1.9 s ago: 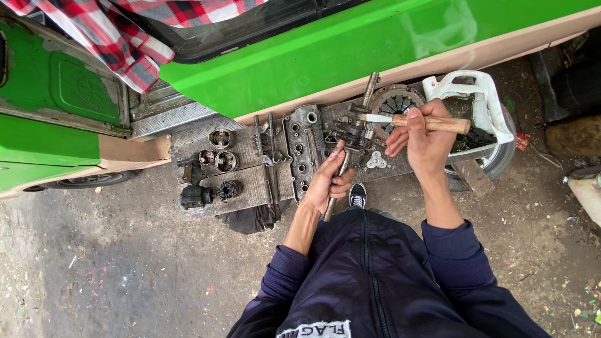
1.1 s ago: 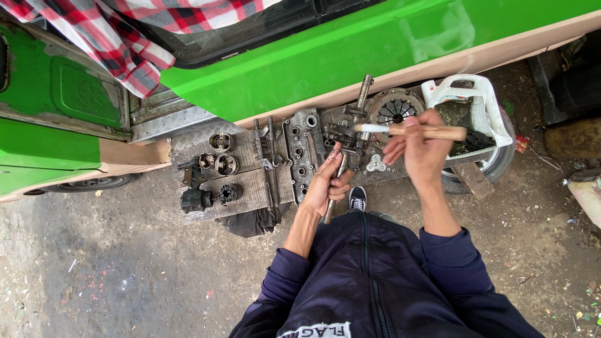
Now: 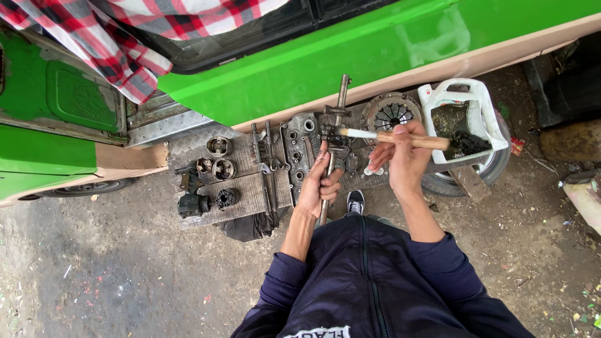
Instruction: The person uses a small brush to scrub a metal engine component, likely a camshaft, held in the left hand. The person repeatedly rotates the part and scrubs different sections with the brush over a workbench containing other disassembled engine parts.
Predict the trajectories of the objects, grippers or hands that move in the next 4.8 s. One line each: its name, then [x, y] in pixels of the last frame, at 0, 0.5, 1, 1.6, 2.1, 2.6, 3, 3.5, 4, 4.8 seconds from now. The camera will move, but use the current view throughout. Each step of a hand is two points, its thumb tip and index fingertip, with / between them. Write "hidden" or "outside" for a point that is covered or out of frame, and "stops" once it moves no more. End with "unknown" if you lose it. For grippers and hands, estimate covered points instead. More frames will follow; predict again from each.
metal shaft with rocker arms: [334, 143] [337, 142] [337, 143] [339, 143] [340, 143] [341, 142] [344, 144] stops
wooden-handled brush: [392, 138] [391, 139] [393, 146] [399, 132] [386, 134] [413, 137] [410, 126] [388, 125] [384, 130] [410, 141]
left hand: [326, 156]/[327, 139] [327, 155]/[332, 140] [326, 156]/[331, 140] [329, 157]/[333, 139] [330, 155]/[335, 138] [331, 155]/[336, 138] [334, 158]/[339, 140] [336, 161]/[341, 144] [336, 162]/[343, 145] [349, 167]/[338, 144]
right hand: [401, 126]/[397, 137] [401, 126]/[397, 137] [404, 133]/[402, 145] [405, 120]/[404, 132] [395, 121]/[394, 131] [417, 121]/[415, 135] [414, 114]/[411, 123] [392, 117]/[390, 129] [388, 120]/[385, 128] [415, 133]/[410, 136]

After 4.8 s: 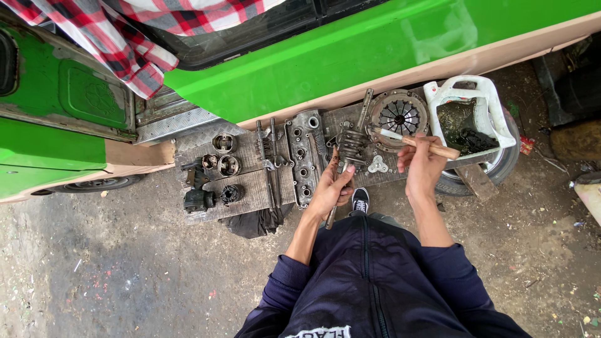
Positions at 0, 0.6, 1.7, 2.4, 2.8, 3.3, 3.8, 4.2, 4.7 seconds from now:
metal shaft with rocker arms: [350, 148] [355, 150] [358, 153] [342, 157] [338, 157] [342, 157] stops
wooden-handled brush: [414, 142] [406, 134] [377, 116] [396, 127] [385, 131] [366, 131] [390, 138] [386, 140] [391, 139]
left hand: [352, 169]/[341, 146] [348, 163]/[320, 140] [363, 177]/[340, 136] [351, 171]/[335, 140] [353, 172]/[332, 137] [354, 172]/[320, 139] [353, 173]/[329, 140] [352, 173]/[331, 138] [353, 178]/[334, 143]
right hand: [418, 134]/[413, 137] [408, 125]/[404, 130] [386, 108]/[370, 117] [400, 116]/[387, 121] [390, 128]/[385, 128] [364, 137]/[366, 126] [394, 135]/[387, 131] [391, 135]/[383, 140] [398, 128]/[392, 136]

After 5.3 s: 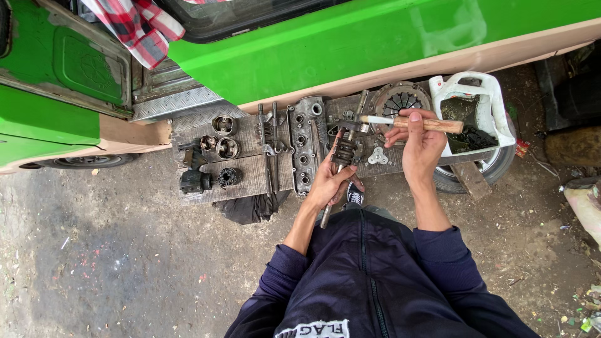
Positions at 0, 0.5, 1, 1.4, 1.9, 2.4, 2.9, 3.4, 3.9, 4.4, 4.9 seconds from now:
metal shaft with rocker arms: [346, 149] [352, 152] [360, 147] [357, 150] [358, 150] [350, 148] [352, 149] [347, 148] [344, 147] stops
wooden-handled brush: [406, 122] [413, 113] [400, 114] [388, 124] [392, 126] [386, 123] [383, 123] [390, 121] [400, 133] [378, 138] [391, 135]
left hand: [354, 169]/[340, 130] [360, 173]/[346, 131] [356, 157]/[327, 130] [349, 160]/[324, 132] [356, 166]/[353, 140] [354, 161]/[337, 128] [355, 163]/[339, 131] [345, 169]/[332, 132] [345, 171]/[328, 131] stops
right hand: [413, 116]/[401, 116] [406, 107]/[408, 100] [376, 114]/[394, 98] [354, 131]/[394, 107] [366, 132]/[390, 109] [369, 134]/[382, 110] [362, 129]/[381, 107] [368, 129]/[387, 103] [384, 167]/[395, 119] [362, 180]/[371, 126] [394, 131]/[389, 130]

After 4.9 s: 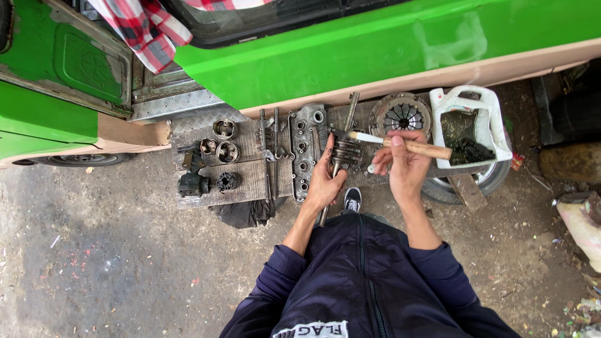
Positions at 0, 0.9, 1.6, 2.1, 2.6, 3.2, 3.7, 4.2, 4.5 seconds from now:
wooden-handled brush: [393, 143] [391, 144] [396, 142] [379, 137] [382, 139] [388, 141] [384, 142] [395, 136] [402, 136]
left hand: [343, 173]/[328, 133] [348, 175]/[334, 136] [348, 160]/[333, 135] [347, 160]/[336, 141] stops
right hand: [396, 139]/[391, 137] [390, 137]/[388, 141] [392, 133]/[392, 136] [381, 131]/[379, 134] [385, 134]/[382, 135] [388, 133]/[384, 135] [383, 136]/[380, 139] [390, 129]/[388, 132] [394, 131]/[393, 131]

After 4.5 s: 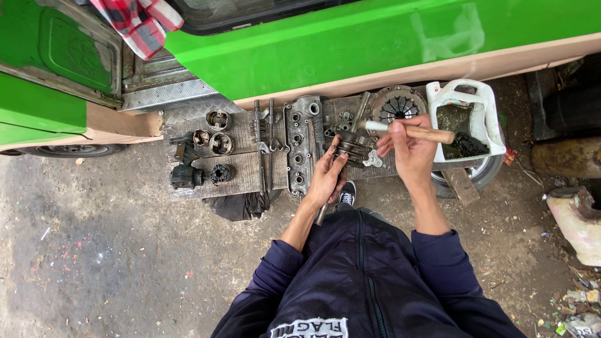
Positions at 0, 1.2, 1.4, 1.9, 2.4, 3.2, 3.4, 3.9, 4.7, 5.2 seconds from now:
wooden-handled brush: [404, 131] [394, 122] [400, 125] [408, 118] [408, 114] [391, 123] [403, 115] [401, 119] [402, 126] [414, 114]
right hand: [396, 125]/[395, 125] [379, 127]/[381, 130] [382, 126]/[385, 126] [393, 115]/[393, 117] [391, 116]/[392, 115] [376, 127]/[376, 122] [391, 114]/[385, 113] [390, 122]/[387, 122] [389, 125]/[386, 125] [399, 115]/[397, 113]

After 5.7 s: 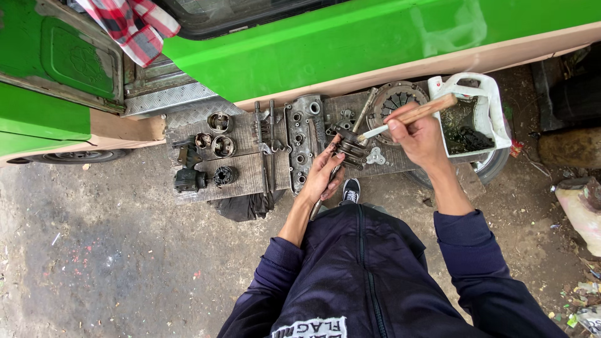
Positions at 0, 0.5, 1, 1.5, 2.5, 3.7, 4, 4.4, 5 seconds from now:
metal shaft with rocker arms: [349, 147] [347, 147] [350, 146] [352, 150] [357, 155] [343, 142] [338, 141] stops
wooden-handled brush: [404, 120] [404, 120] [413, 104] [407, 107] [418, 115] [389, 146] [393, 143] [382, 144] [389, 140]
left hand: [342, 156]/[341, 133] [341, 153]/[340, 130] [342, 155]/[341, 131] [345, 160]/[340, 135] [350, 163]/[348, 138] [340, 151]/[335, 127] [334, 150]/[326, 126] [333, 148]/[324, 125] [335, 146]/[325, 119]
right hand: [390, 122]/[388, 124] [389, 122]/[387, 119] [392, 106]/[391, 109] [388, 111]/[388, 113] [403, 110]/[398, 113] [367, 139]/[373, 138] [370, 133]/[375, 137] [369, 138]/[369, 138] [377, 136]/[376, 132]

